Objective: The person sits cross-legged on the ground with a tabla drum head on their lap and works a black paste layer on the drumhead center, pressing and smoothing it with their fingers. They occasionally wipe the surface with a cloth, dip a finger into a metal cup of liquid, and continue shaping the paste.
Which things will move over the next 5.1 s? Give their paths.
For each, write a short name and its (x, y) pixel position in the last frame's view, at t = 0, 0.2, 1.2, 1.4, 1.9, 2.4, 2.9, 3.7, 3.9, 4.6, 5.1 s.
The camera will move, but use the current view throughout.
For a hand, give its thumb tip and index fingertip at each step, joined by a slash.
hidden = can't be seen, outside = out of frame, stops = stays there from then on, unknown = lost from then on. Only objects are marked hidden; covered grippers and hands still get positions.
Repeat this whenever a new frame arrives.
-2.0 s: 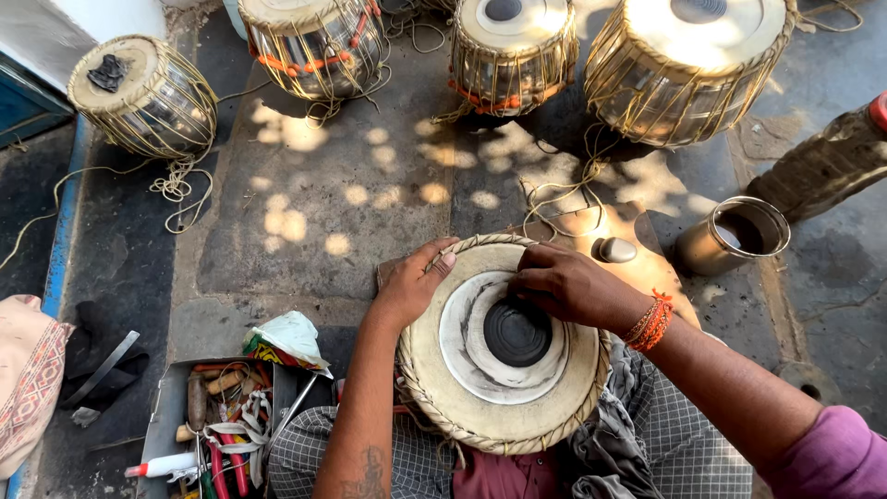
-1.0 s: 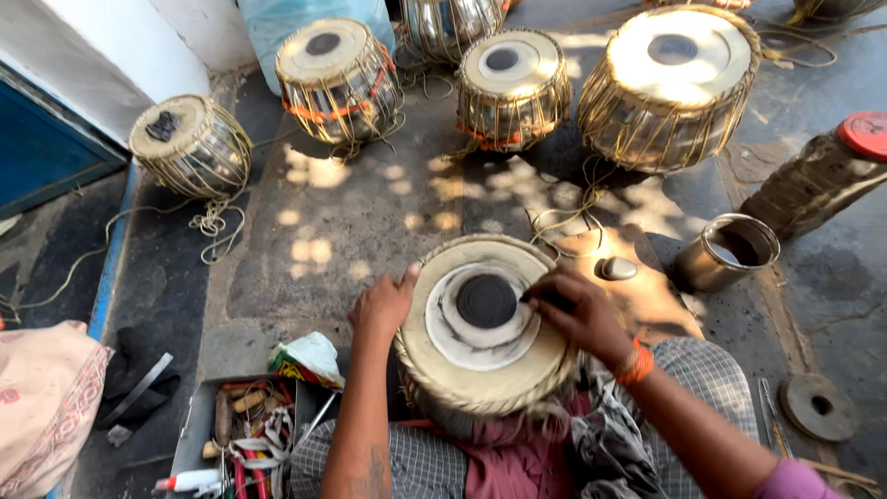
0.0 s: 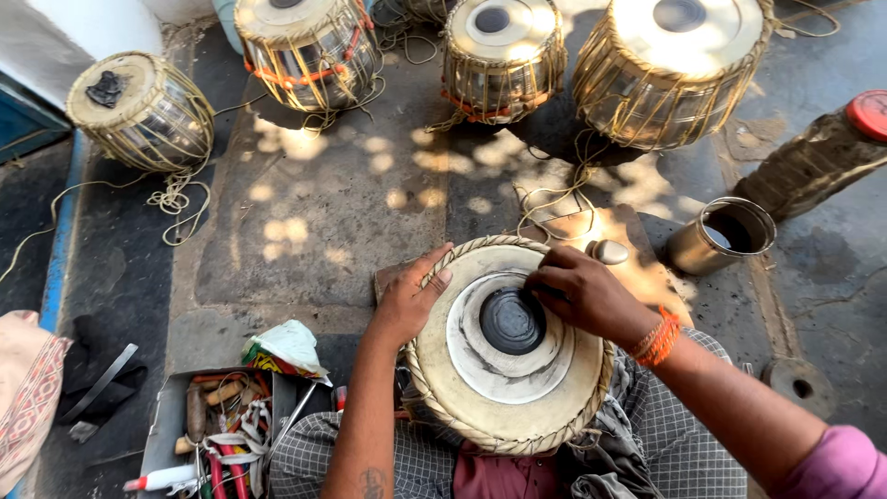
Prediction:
tabla drum with black paste center: (507, 347) (497, 345) (496, 344) (510, 345) (515, 350) (513, 352) (468, 325) (515, 342) (515, 345) (479, 332) (514, 334)
small dark scraping tool: (546, 290) (562, 349) hidden hidden hidden (549, 315) (519, 303) (535, 304) (538, 305) (530, 299) (537, 291)
left hand: (450, 271)/(448, 245) (438, 269)/(435, 248) (434, 259)/(431, 249) (447, 264)/(445, 251) (449, 268)/(447, 254) (447, 270)/(447, 254) (387, 272)/(375, 272) (445, 278)/(437, 252) (442, 281)/(436, 256) (388, 287)/(370, 279) (449, 269)/(435, 253)
right hand: (535, 297)/(530, 285) (547, 358)/(543, 344) unknown

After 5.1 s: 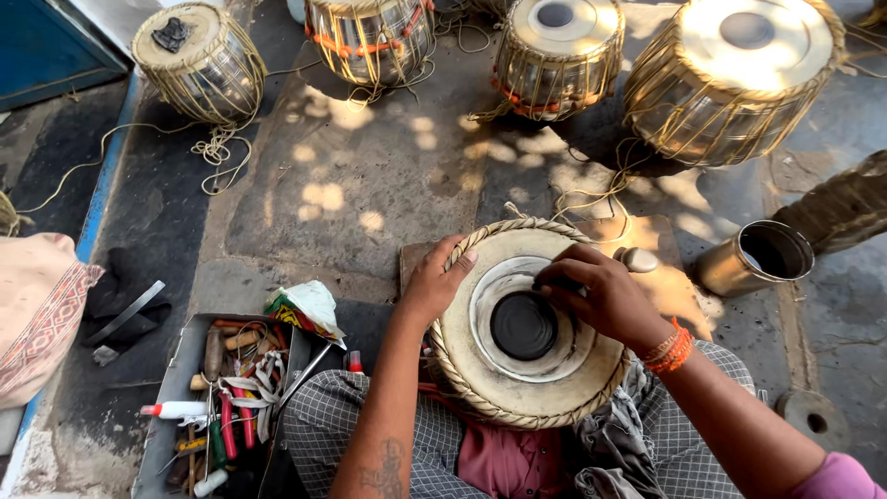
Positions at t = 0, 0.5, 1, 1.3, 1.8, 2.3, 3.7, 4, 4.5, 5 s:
tabla drum with black paste center: (528, 326) (536, 331) (525, 330) (515, 319) (521, 322) (524, 330) (519, 330) (523, 334) (524, 335) (512, 333)
small dark scraping tool: (560, 286) (566, 307) (571, 329) (572, 314) (572, 290) (567, 312) (559, 281) (564, 291) (574, 307) (582, 353)
left hand: (474, 253)/(461, 237) (478, 262)/(465, 242) (469, 259)/(458, 242) (436, 254)/(434, 247) (470, 245)/(467, 222) (471, 256)/(468, 232) (459, 259)/(458, 236) (463, 261)/(461, 237) (466, 263)/(465, 237) (455, 259)/(455, 235)
right hand: (550, 293)/(542, 281) (544, 307)/(535, 293) (562, 333)/(559, 316) (536, 369)/(532, 352) (555, 296)/(552, 284) (559, 316)/(552, 299) (547, 291)/(544, 279) (535, 300)/(528, 287) (562, 312)/(557, 298) (565, 354)/(568, 342)

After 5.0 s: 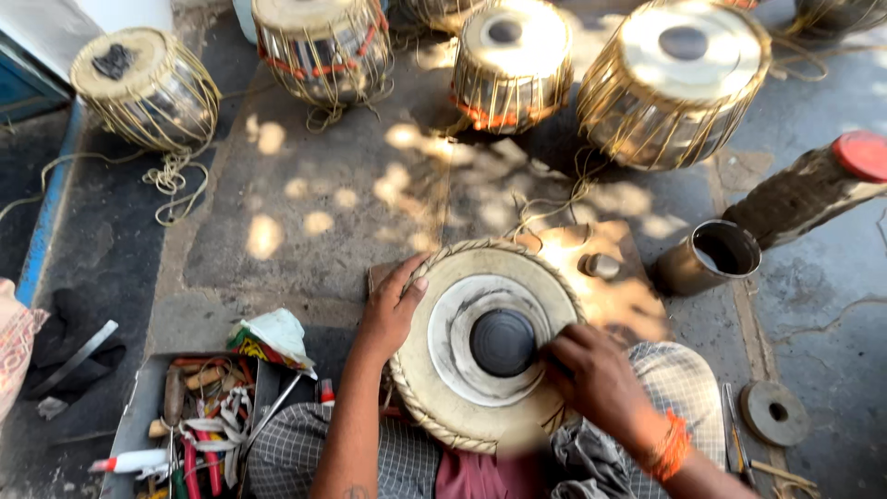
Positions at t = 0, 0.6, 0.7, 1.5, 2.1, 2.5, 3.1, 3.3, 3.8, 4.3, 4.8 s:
tabla drum with black paste center: (486, 348) (481, 340) (486, 338) (485, 330) (488, 344) (489, 349) (463, 328) (490, 338) (500, 352) (498, 357) (461, 323)
small dark scraping tool: (556, 363) (558, 331) (564, 328) (598, 271) (555, 291) (538, 308) hidden hidden hidden (551, 314) (503, 338)
left hand: (424, 277)/(423, 253) (432, 252)/(423, 237) (447, 253)/(444, 235) (438, 253)/(437, 238) (437, 259)/(436, 241) (438, 265)/(436, 247) (403, 252)/(396, 247) (435, 256)/(435, 241) (442, 272)/(442, 251) (442, 275)/(442, 254) (383, 264)/(373, 261)
right hand: (540, 366)/(542, 354) (537, 329)/(538, 320) (542, 329)/(544, 321) (577, 273)/(570, 271) (538, 297)/(537, 286) (528, 317)/(525, 302) unknown

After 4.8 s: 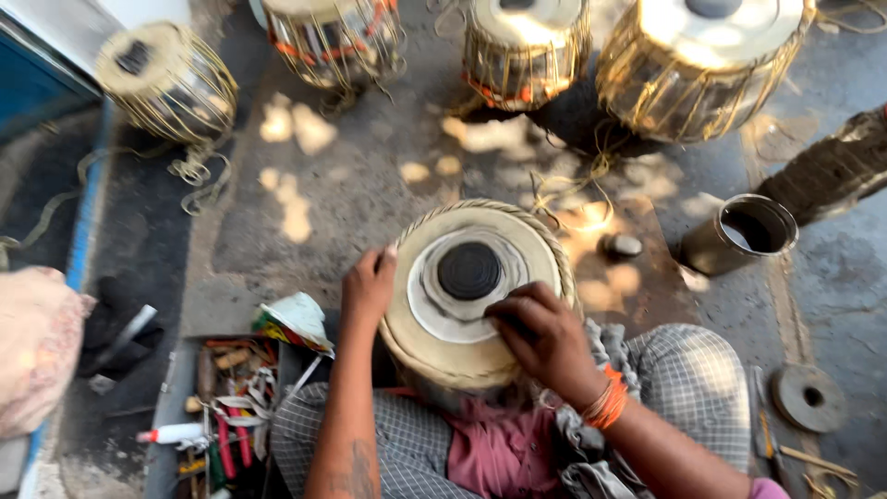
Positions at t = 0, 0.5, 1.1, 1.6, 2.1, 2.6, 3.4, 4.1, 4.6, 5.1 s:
tabla drum with black paste center: (477, 305) (514, 325) (522, 334) (510, 333) (471, 294) (518, 326) (520, 335) (465, 308) (500, 305) (500, 320)
small dark scraping tool: (514, 320) (583, 284) (532, 282) (568, 324) outside (553, 277) (554, 298) (522, 283) (528, 281) (535, 279)
left hand: (397, 247)/(389, 245) (463, 243)/(462, 224) (469, 254)/(466, 231) (459, 254)/(458, 232) (399, 246)/(390, 253) (454, 256)/(455, 236) (457, 266)/(455, 241) (387, 260)/(381, 277) (441, 242)/(443, 225) (450, 239)/(442, 219)
right hand: (501, 329)/(498, 314) (559, 289)/(557, 276) (523, 286)/(513, 272) (555, 328)/(552, 313) outside (537, 286)/(536, 273) (542, 305)/(535, 288) (510, 291)/(510, 279) (702, 132)/(692, 128) unknown

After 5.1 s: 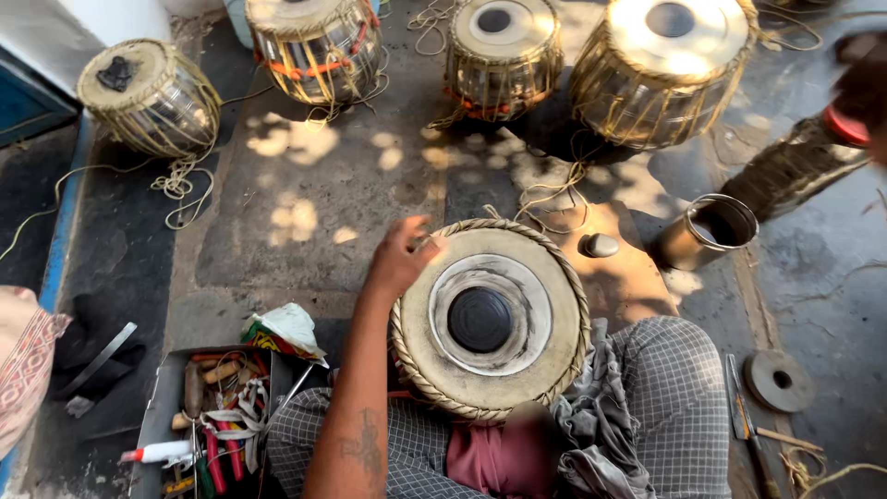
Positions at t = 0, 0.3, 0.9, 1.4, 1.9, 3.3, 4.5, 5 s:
tabla drum with black paste center: (489, 322) (498, 331) (507, 333) (504, 329) (476, 314) (481, 316) (480, 307) (490, 309)
small dark scraping tool: (523, 278) (526, 276) (521, 300) (543, 317) (526, 309) hidden (623, 268) (539, 269)
left hand: (439, 244)/(429, 225) (453, 251)/(450, 234) (460, 252)/(456, 235) (457, 249)/(454, 233) (402, 244)/(394, 251) (419, 250)/(418, 232) (388, 278)/(377, 266) (424, 239)/(403, 218)

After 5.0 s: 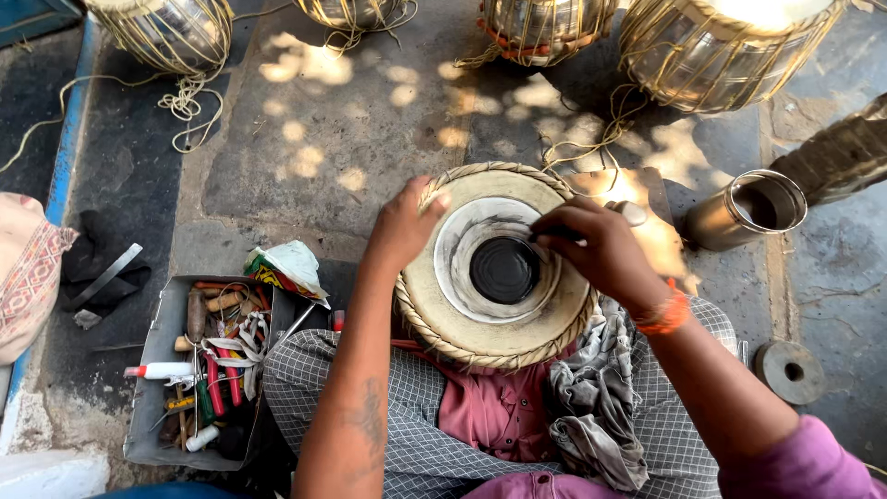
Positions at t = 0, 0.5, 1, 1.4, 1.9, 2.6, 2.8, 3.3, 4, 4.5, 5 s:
tabla drum with black paste center: (498, 269) (500, 277) (484, 284) (478, 273) (475, 282) (502, 286) (504, 287) (496, 285) (468, 274) (487, 278) (467, 258)
small dark scraping tool: (556, 233) (546, 257) (543, 299) (553, 233) (552, 245) (536, 242) (546, 253) (562, 278) (548, 243) (572, 260) (535, 207)
left hand: (437, 189)/(418, 165) (439, 202)/(431, 187) (424, 210)/(417, 197) (410, 208)/(389, 205) (435, 199)/(435, 190) (452, 201)/(447, 187) (451, 203)/(447, 190) (445, 199)/(442, 191) (411, 188)/(398, 183) (455, 184)/(457, 172) (422, 183)/(413, 184)
right hand: (544, 242)/(540, 228) (537, 261)/(530, 248) (528, 296)/(530, 286) (533, 237)/(535, 228) (534, 246)/(534, 235) (527, 246)/(522, 234) (538, 256)/(531, 241) (551, 282)/(546, 266) (532, 244)/(533, 234) (554, 258)/(554, 252) (519, 211)/(520, 203)

